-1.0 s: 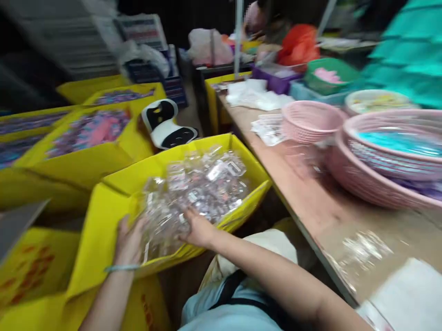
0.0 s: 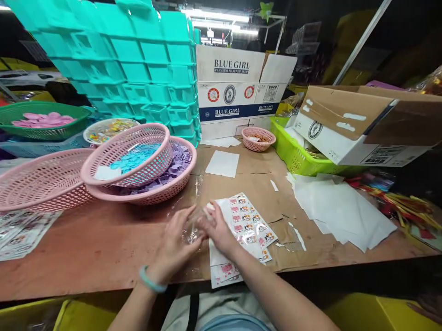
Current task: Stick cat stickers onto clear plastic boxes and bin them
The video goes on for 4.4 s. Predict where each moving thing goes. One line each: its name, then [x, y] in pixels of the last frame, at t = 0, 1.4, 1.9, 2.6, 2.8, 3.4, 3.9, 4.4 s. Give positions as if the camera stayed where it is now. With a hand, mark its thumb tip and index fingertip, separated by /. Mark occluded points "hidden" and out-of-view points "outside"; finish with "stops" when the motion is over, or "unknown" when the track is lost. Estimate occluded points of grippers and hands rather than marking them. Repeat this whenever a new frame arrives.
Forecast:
clear plastic box: [195, 223] [229, 187] stops
cat sticker sheet: [235, 230] [226, 234] [227, 234] [226, 233] [225, 230] [226, 227] [224, 223] [237, 227]
cat sticker: hidden hidden hidden hidden [242, 239] [251, 231] [252, 218] [253, 205]
left hand: [199, 235]/[195, 209] [225, 259]/[235, 259] [234, 244]/[236, 239] [232, 247]/[230, 237] [228, 248]/[225, 235] [230, 252]/[224, 237] [232, 242]/[239, 240] [236, 204]/[237, 195]
right hand: [198, 223]/[208, 201] [247, 276]/[234, 268] [241, 250]/[238, 239] [245, 242]/[239, 240] [243, 242]/[241, 235] [254, 227]/[249, 226] [234, 248]/[229, 234] [255, 201]/[254, 203]

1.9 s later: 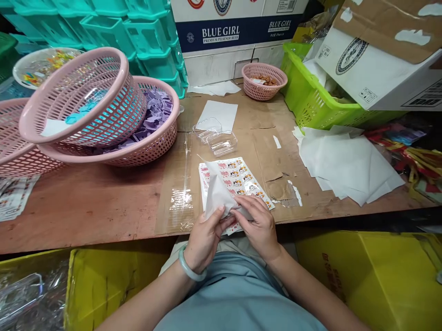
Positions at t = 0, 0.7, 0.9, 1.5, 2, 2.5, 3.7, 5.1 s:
clear plastic box: [222, 143] [222, 143] [222, 143] [222, 143] [222, 143] [222, 143] [222, 186] [213, 196]
cat sticker sheet: [221, 193] [221, 192] [220, 189] [220, 186] [216, 184] [232, 187] [228, 178] [228, 178]
cat sticker: hidden hidden [236, 199] [246, 191] [249, 177] [252, 164] [228, 150] [219, 195]
left hand: [227, 205]/[229, 199] [225, 206]/[224, 196] [221, 207]/[219, 194] [223, 210]/[219, 196] [223, 204]/[233, 201] [231, 163]/[233, 153] [212, 187]/[216, 174] [214, 212]/[214, 181]
right hand: [235, 209]/[232, 199] [239, 201]/[233, 199] [237, 201]/[236, 194] [251, 187]/[245, 186] [227, 208]/[220, 196] [254, 160]/[252, 162] [225, 196]/[230, 152] [216, 194]/[224, 200]

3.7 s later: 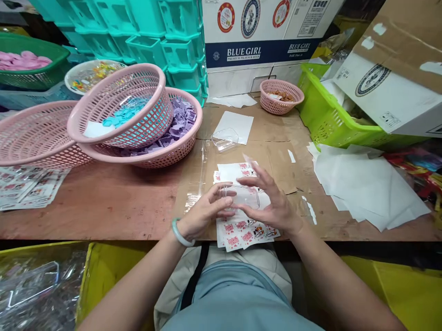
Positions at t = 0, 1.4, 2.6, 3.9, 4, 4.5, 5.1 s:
clear plastic box: [240, 197] [231, 205] [233, 201] [192, 179] [190, 176] [188, 172] [188, 172]
cat sticker sheet: [238, 184] [238, 184] [238, 184] [238, 184] [238, 184] [238, 184] [278, 183]
cat sticker: [249, 163] [235, 205] [236, 201] [197, 178] hidden hidden hidden
left hand: [231, 197]/[232, 184] [229, 221]/[229, 190] [233, 206]/[231, 193] [193, 184]/[184, 166] [194, 185]/[187, 165] [228, 197]/[230, 180] [255, 186]/[264, 181]
right hand: [242, 207]/[251, 165] [234, 204]/[239, 210] [243, 204]/[236, 199] [289, 181]/[291, 173] [307, 180]/[313, 172] [313, 163]/[324, 163] [310, 186]/[305, 183]

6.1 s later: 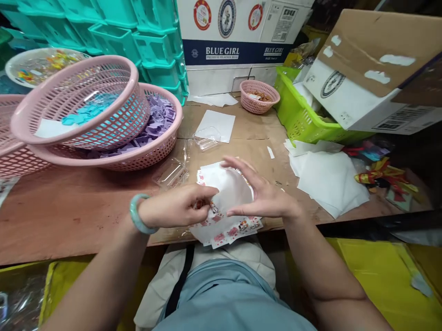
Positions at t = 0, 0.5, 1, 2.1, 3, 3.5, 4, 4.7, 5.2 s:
clear plastic box: [207, 139] [207, 139] [207, 139] [207, 139] [207, 139] [207, 139] [207, 139] [209, 135] [218, 177]
cat sticker sheet: [227, 188] [227, 188] [211, 192] [225, 188] [234, 190] [218, 210] [221, 218] stops
cat sticker: hidden hidden hidden hidden hidden [282, 172] [221, 180] [254, 166] [230, 173]
left hand: [209, 211]/[217, 214] [216, 189]/[223, 185] [217, 193]/[219, 183] [232, 190]/[236, 188] [238, 188]/[242, 182] [203, 205]/[191, 188] [220, 181]/[227, 184] [218, 138]/[216, 123] [212, 181]/[207, 171]
right hand: [230, 210]/[221, 169] [243, 185]/[242, 179] [223, 202]/[222, 184] [238, 194]/[240, 181] [250, 187]/[247, 181] [293, 171]/[290, 166] [220, 197]/[225, 169] [256, 164]/[254, 165] [233, 173]/[229, 175]

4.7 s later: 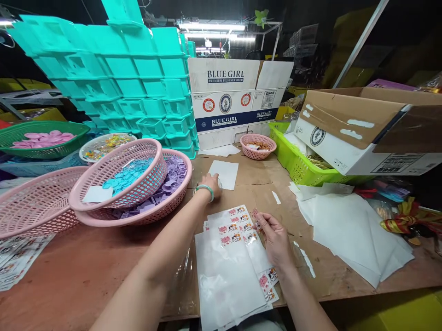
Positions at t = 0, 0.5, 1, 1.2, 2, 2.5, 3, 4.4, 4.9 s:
clear plastic box: [178, 228] [178, 228] [178, 228] [178, 228] [178, 228] [178, 228] [178, 228] [170, 232] outside
clear plastic box: [215, 186] [221, 233] [216, 250] [215, 251] [214, 251] [210, 251] [214, 247] [198, 214] outside
cat sticker: [256, 219] [232, 229] [222, 250] [220, 253] [219, 253] [216, 252] [219, 252] [201, 213] hidden
left hand: [223, 187]/[221, 173] [214, 239]/[212, 224] [207, 250]/[210, 233] [208, 251]/[210, 234] [208, 252]/[210, 234] [214, 254]/[210, 237] [212, 254]/[209, 239] [182, 244]/[166, 220] outside
right hand: [258, 216]/[257, 216] [234, 230]/[231, 231] [222, 247]/[230, 258] [220, 249]/[230, 262] [218, 249]/[227, 260] [215, 256]/[221, 262] [230, 247]/[224, 230] [202, 221]/[212, 209] outside

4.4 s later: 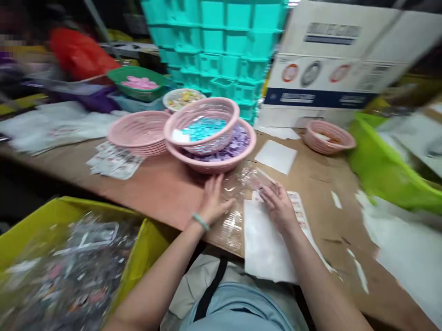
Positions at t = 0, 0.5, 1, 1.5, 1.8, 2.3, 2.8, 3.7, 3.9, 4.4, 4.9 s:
clear plastic box: [228, 187] [127, 242] hidden hidden hidden hidden hidden hidden hidden hidden hidden
clear plastic box: [261, 181] [138, 232] hidden hidden hidden hidden hidden hidden hidden hidden hidden
bunch of white backing sheets: [407, 257] [407, 257] [407, 257] [407, 257] [407, 257] [356, 239] [374, 250] [372, 245] [359, 234] [362, 237] [358, 222]
left hand: [237, 199]/[228, 176] [138, 263]/[112, 248] [144, 234]/[125, 216] [263, 258]/[283, 245] [281, 246]/[289, 224] [363, 236]/[352, 232] [378, 234]/[363, 230] [384, 233]/[374, 232] [353, 223]/[349, 218] [352, 224]/[349, 219] [364, 214]/[358, 213]
right hand: [266, 188]/[271, 183] [127, 253]/[147, 222] [138, 254]/[140, 221] [349, 250]/[347, 235] [396, 262]/[417, 257] [362, 271]/[375, 249] [435, 261]/outside [387, 252]/[382, 243] [403, 229]/[402, 219] [396, 209]/[372, 199] [358, 227]/[349, 223]

